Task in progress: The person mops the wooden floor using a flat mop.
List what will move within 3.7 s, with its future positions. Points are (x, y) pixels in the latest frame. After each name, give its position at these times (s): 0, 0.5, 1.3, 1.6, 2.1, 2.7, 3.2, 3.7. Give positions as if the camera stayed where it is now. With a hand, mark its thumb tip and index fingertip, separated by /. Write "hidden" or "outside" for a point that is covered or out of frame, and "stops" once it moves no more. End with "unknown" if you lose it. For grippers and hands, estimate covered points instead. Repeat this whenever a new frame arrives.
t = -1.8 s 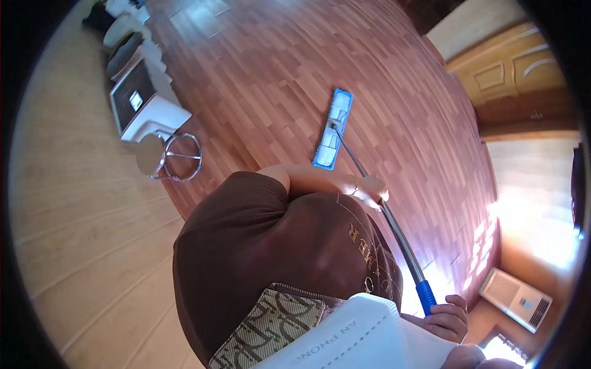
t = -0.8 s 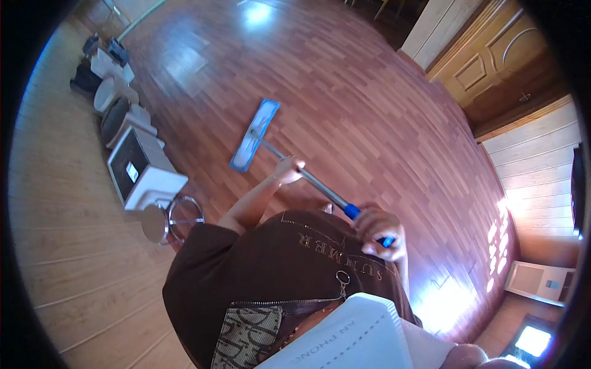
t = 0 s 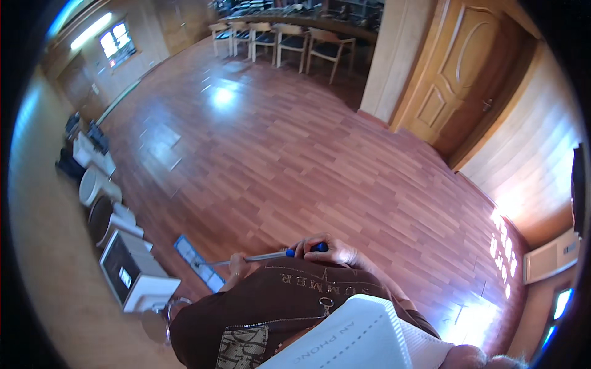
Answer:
blue flat mop with metal handle: (199, 264) (246, 184) (361, 224) (347, 204) (269, 158) (195, 185) (204, 191) (241, 145)
left hand: (251, 257)/(247, 259) (294, 225)/(288, 219) (370, 299)/(371, 296) (365, 275)/(364, 271) (310, 208)/(307, 204) (240, 208)/(236, 206) (256, 210)/(249, 211) (292, 178)/(289, 175)
right hand: (309, 257)/(310, 257) (341, 241)/(346, 237) (383, 360)/(401, 355) (377, 349)/(393, 338) (334, 235)/(337, 231) (267, 204)/(268, 201) (287, 185)/(291, 183) (299, 171)/(301, 171)

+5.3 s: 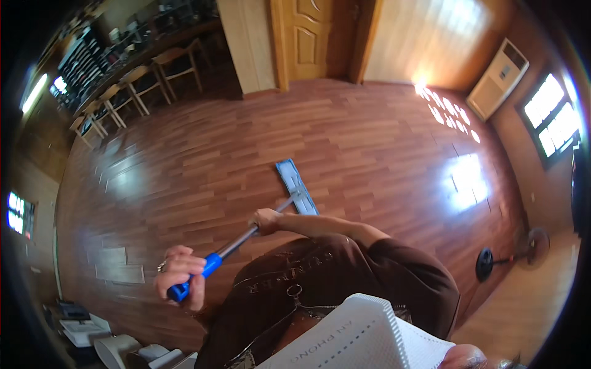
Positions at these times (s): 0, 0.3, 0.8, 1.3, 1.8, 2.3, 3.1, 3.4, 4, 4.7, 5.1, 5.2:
blue flat mop with metal handle: (297, 191) (344, 174) (414, 177) (453, 246) (457, 289) (472, 231) (457, 145) (457, 132) (447, 113) (392, 97) (375, 109) (375, 120)
left hand: (204, 277)/(187, 274) (230, 253)/(219, 251) (353, 212)/(351, 208) (391, 209)/(393, 200) (443, 223)/(445, 213) (464, 208)/(468, 204) (453, 159)/(460, 161) (459, 135)/(462, 134) (451, 133)/(452, 129) (431, 128)/(432, 124) (426, 146)/(426, 140) (445, 169)/(444, 159)
right hand: (256, 236)/(258, 233) (277, 219)/(278, 218) (356, 197)/(357, 197) (395, 226)/(398, 230) (417, 257)/(416, 264) (431, 224)/(434, 233) (432, 165)/(435, 171) (432, 148)/(437, 152) (427, 136)/(424, 132) (368, 137)/(364, 133) (349, 162)/(343, 157) (353, 186)/(344, 180)

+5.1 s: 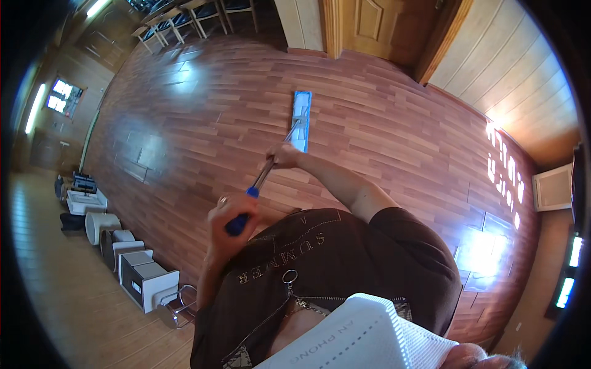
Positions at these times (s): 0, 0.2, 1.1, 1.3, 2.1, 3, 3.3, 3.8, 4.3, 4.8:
blue flat mop with metal handle: (300, 123) (281, 139) (421, 161) (449, 183) (444, 259) (384, 176) (359, 181) (335, 151) (249, 118) (189, 140)
left hand: (259, 217)/(253, 212) (226, 263)/(220, 253) (301, 218)/(305, 214) (360, 218)/(364, 211) (394, 219)/(397, 209) (409, 237)/(416, 227) (410, 251)/(409, 235) (388, 225)/(386, 222) (316, 147)/(311, 145) (248, 151)/(241, 154)
right hand: (270, 168)/(269, 160) (249, 195)/(248, 185) (352, 179)/(353, 176) (386, 186)/(390, 184) (396, 224)/(399, 227) (439, 227)/(443, 211) (436, 327)/(463, 312) (392, 304)/(404, 298) (297, 187)/(300, 179) (242, 187)/(233, 176)

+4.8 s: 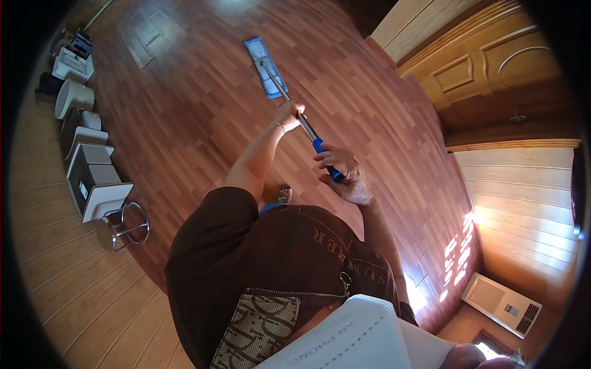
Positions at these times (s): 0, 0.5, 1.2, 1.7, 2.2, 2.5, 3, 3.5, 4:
blue flat mop with metal handle: (264, 67) (206, 120) (334, 204) (367, 297) (328, 314) (282, 272) (176, 166) (124, 154) (109, 217)
left hand: (305, 118)/(296, 116) (262, 150)/(253, 154) (333, 258)/(330, 251) (325, 331)/(326, 322) (290, 354)/(294, 347) (276, 333)/(277, 324) (228, 226)/(221, 220) (186, 178)/(179, 176) (177, 211)/(171, 212)
right hand: (321, 179)/(324, 165) (301, 214)/(301, 204) (341, 345)/(348, 345) outside outside outside (211, 308)/(218, 307) (161, 252)/(162, 249) (153, 294)/(153, 293)

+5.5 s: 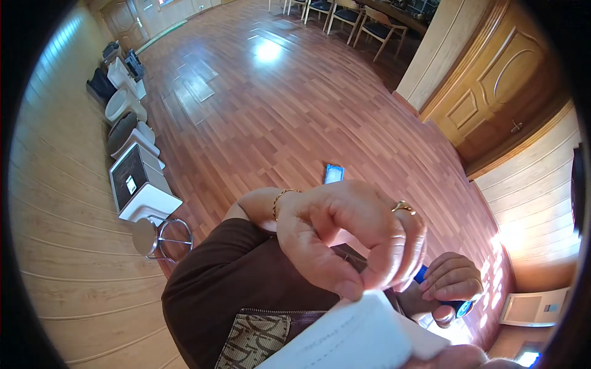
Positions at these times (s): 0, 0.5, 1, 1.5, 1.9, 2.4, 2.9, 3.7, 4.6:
blue flat mop with metal handle: (333, 175) (351, 193) (332, 181) (334, 198) (332, 191) (327, 179) (315, 195) (383, 199) (393, 215)
left hand: (343, 298)/(361, 297) (337, 306)/(340, 301) (315, 291)/(373, 311) (260, 282)/(376, 339) (243, 273)/(384, 317) (224, 237)/(369, 303) (197, 254)/(343, 321) (444, 277)/(451, 262) (464, 276)/(460, 284)
right hand: (430, 323)/(438, 292) (429, 308)/(435, 281) (424, 329)/(435, 299) (440, 338)/(440, 309) (429, 328)/(438, 300) (456, 289)/(460, 261) (484, 149)/(491, 130) (458, 47)/(460, 49) (452, 44)/(453, 46)

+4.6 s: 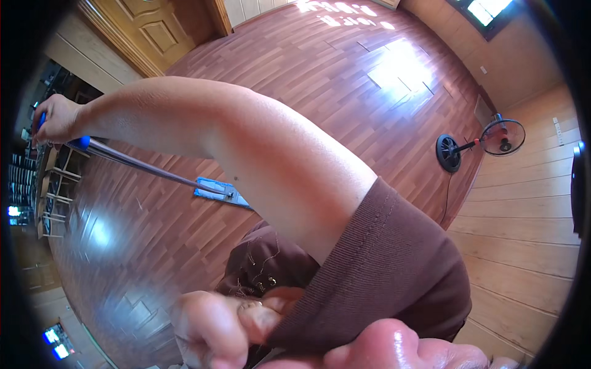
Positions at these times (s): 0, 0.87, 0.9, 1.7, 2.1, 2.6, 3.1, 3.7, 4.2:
blue flat mop with metal handle: (228, 195) (211, 207) (211, 206) (223, 191) (211, 206) (212, 208) (230, 188) (213, 214) (229, 211)
left hand: outside/(249, 353) (143, 349)/(103, 290) (159, 363)/(119, 320) (98, 311)/(82, 253) (114, 327)/(125, 258) (175, 337)/(223, 248) (165, 323)/(165, 259) (165, 355)/(275, 299) (268, 364)/(280, 342)
right hand: (36, 151)/(39, 142) (31, 179)/(32, 171) (31, 180)/(32, 172) (29, 181)/(30, 169) (30, 175)/(31, 164) (30, 170)/(31, 163) (38, 170)/(38, 161) (35, 167)/(36, 160) (53, 173)/(56, 158)

